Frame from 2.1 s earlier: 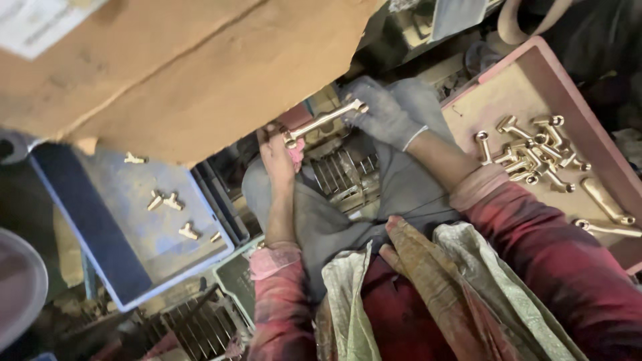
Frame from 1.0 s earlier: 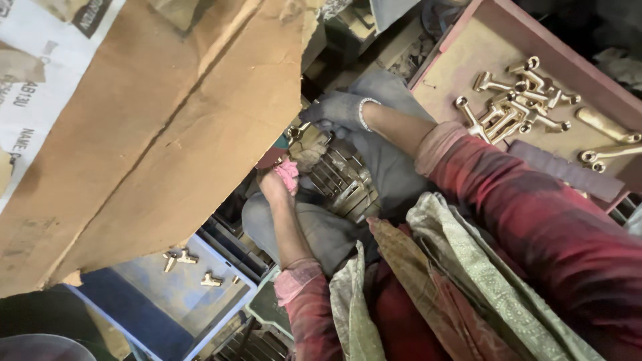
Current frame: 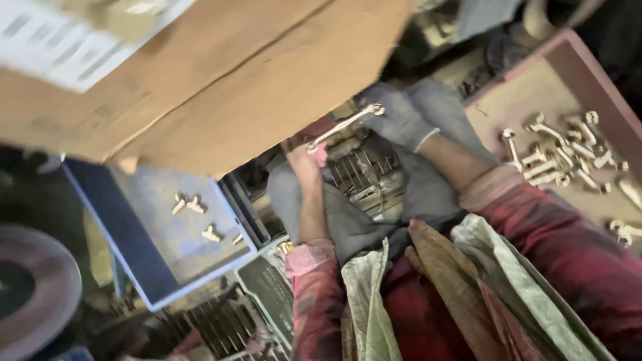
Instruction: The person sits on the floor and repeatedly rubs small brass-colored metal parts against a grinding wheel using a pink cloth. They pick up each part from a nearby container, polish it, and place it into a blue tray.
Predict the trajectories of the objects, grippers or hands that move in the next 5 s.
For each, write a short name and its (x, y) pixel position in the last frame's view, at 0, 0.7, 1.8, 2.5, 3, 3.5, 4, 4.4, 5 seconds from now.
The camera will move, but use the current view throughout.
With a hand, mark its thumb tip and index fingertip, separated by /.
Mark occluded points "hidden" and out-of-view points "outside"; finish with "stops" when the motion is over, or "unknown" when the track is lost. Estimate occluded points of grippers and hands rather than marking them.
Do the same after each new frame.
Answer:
long brass faucet body: (344, 125) (350, 117) (356, 132) (358, 124) (352, 123) (350, 124) (344, 127) (347, 133) (353, 122)
pink cloth: (319, 154) (331, 148) (329, 162) (333, 150) (330, 153) (326, 148) (324, 156) (318, 162) (331, 146)
left hand: (293, 133)/(298, 127) (316, 133)/(327, 138) (305, 142)/(317, 145) (309, 127)/(320, 129) (310, 127)/(323, 137) (305, 130)/(310, 128) (303, 132)/(326, 144) (303, 139)/(315, 145) (306, 124)/(318, 126)
right hand: (362, 120)/(363, 104) (363, 107)/(363, 110) (374, 135)/(375, 118) (373, 122)/(375, 110) (369, 114)/(371, 116) (363, 125)/(367, 109) (355, 112)/(362, 123) (361, 136)/(363, 114) (365, 114)/(369, 110)

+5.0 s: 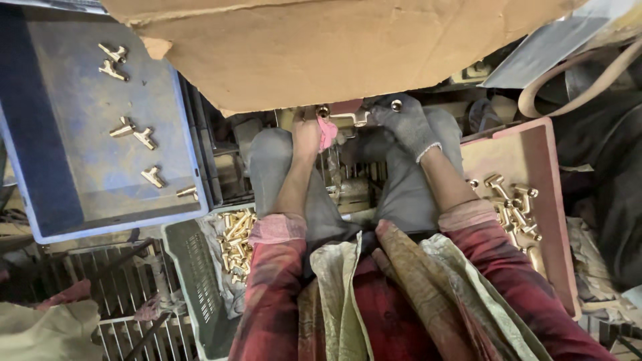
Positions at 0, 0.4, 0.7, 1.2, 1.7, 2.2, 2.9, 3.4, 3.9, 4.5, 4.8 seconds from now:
long brass faucet body: (359, 116) (358, 114) (354, 156) (394, 178) (417, 170) (369, 159) (365, 115) (371, 106) (364, 110) (358, 113) (355, 113)
pink cloth: (326, 132) (323, 141) (324, 152) (253, 177) (278, 155) (327, 179) (329, 129) (332, 135) (331, 127) (324, 130) (323, 130)
left hand: (310, 101)/(320, 108) (313, 115)/(325, 127) (318, 125)/(324, 131) (267, 171)/(248, 153) (287, 148)/(281, 140) (311, 145)/(330, 154) (311, 97)/(323, 109) (318, 105)/(326, 115) (314, 96)/(327, 106) (303, 96)/(304, 90) (305, 96)/(314, 108)
right hand: (376, 112)/(380, 110) (374, 109)/(376, 118) (378, 176)/(366, 157) (397, 163)/(392, 147) (457, 149)/(433, 120) (414, 155)/(408, 134) (392, 115)/(396, 105) (390, 99)/(389, 99) (388, 104)/(388, 94) (380, 110)/(388, 98) (375, 107)/(376, 99)

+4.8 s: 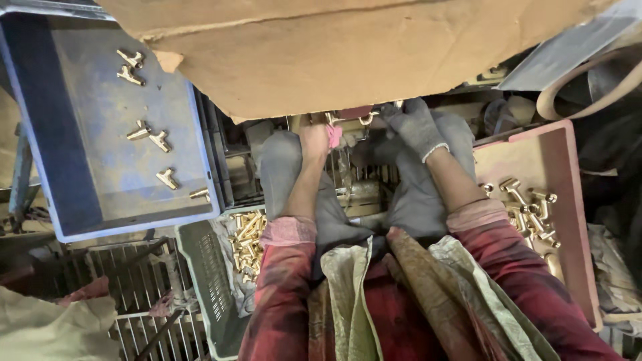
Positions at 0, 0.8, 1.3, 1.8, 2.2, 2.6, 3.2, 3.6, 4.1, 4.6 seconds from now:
long brass faucet body: (365, 118) (368, 126) (374, 134) (371, 123) (365, 118) (361, 123) (368, 125) (368, 125) (371, 132) (376, 149)
pink cloth: (333, 135) (331, 140) (329, 160) (330, 142) (326, 144) (324, 144) (329, 144) (332, 146) (330, 156) (332, 168)
left hand: (315, 103)/(325, 113) (313, 110)/(315, 105) (323, 123)/(333, 135) (315, 111)/(324, 113) (318, 118)/(326, 120) (310, 116)/(320, 116) (307, 117)/(307, 109) (318, 116)/(323, 119) (320, 126)/(333, 133) (326, 137)/(333, 141)
right hand: (386, 113)/(386, 104) (392, 122)/(400, 111) (401, 140)/(410, 121) (397, 121)/(401, 107) (389, 107)/(389, 110) (391, 119)/(391, 112) (396, 125)/(402, 115) (389, 121)/(396, 99) (412, 119)/(408, 128) (398, 157)/(405, 142)

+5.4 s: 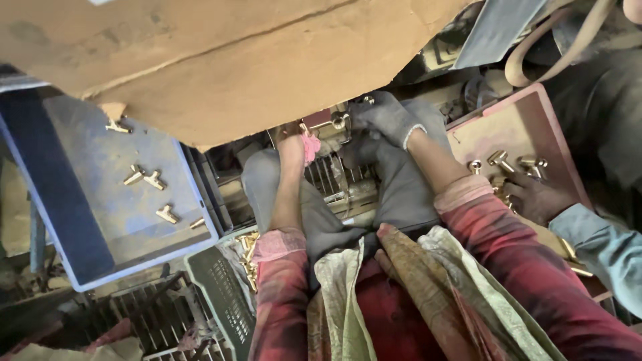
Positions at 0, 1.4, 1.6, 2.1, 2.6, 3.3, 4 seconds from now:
long brass faucet body: (338, 119) (303, 166) (256, 195) hidden hidden hidden hidden
pink cloth: (310, 146) (269, 174) (218, 204) (207, 290) (198, 285) (234, 206) (243, 200)
left hand: (293, 119)/(302, 128) (262, 150)/(267, 150) (227, 190)/(212, 188) (220, 279)/(201, 283) (193, 275)/(189, 277) (239, 201)/(220, 194) (245, 196)/(236, 184)
right hand: (355, 114)/(351, 107) (325, 183)/(330, 161) (318, 202)/(313, 176) (325, 200)/(325, 183) (327, 200)/(327, 184) (382, 182)/(389, 171) (400, 214)/(407, 206)

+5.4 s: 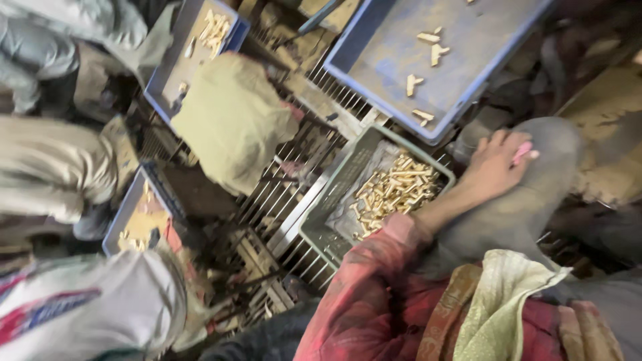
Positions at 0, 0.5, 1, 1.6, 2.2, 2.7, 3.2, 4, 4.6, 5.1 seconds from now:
pink cloth: (522, 152) (525, 146) (528, 139) (520, 140) (510, 140) (506, 149) (518, 155) outside (638, 207) outside
left hand: (532, 159)/(529, 138) (532, 156)/(522, 137) (545, 146)/(531, 134) (529, 135)/(526, 133) (528, 142)/(525, 128) (523, 162)/(507, 130) (529, 158)/(529, 141) outside outside outside

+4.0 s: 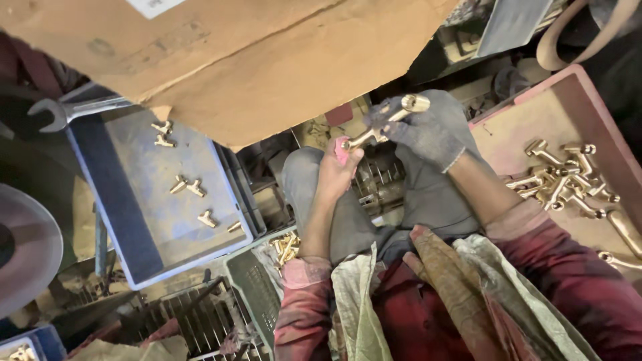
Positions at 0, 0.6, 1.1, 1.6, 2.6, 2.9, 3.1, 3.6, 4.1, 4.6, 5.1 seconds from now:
long brass faucet body: (379, 127) (362, 114) (355, 128) (352, 126) (382, 115) (374, 104) (360, 116) (359, 126) (367, 121) (402, 184) (385, 116)
pink cloth: (342, 150) (356, 143) (359, 146) (360, 146) (354, 146) (358, 141) (361, 142) (358, 146) (357, 159) (356, 179) (355, 157)
left hand: (362, 151)/(350, 139) (361, 130)/(358, 132) (355, 126)/(361, 129) (354, 125)/(360, 128) (362, 132)/(363, 128) (358, 125)/(362, 130) (360, 125)/(358, 126) (349, 125)/(356, 126) (357, 138)/(365, 139) (370, 170)/(368, 171) (364, 139)/(352, 129)
right hand: (380, 132)/(376, 118) (365, 104)/(361, 82) (365, 99)/(359, 80) (367, 114)/(362, 98) (378, 123)/(378, 105) (371, 110)/(370, 100) (375, 103)/(366, 88) (366, 101)/(362, 90) (368, 134)/(362, 109) (396, 175)/(383, 175) (384, 118)/(382, 110)

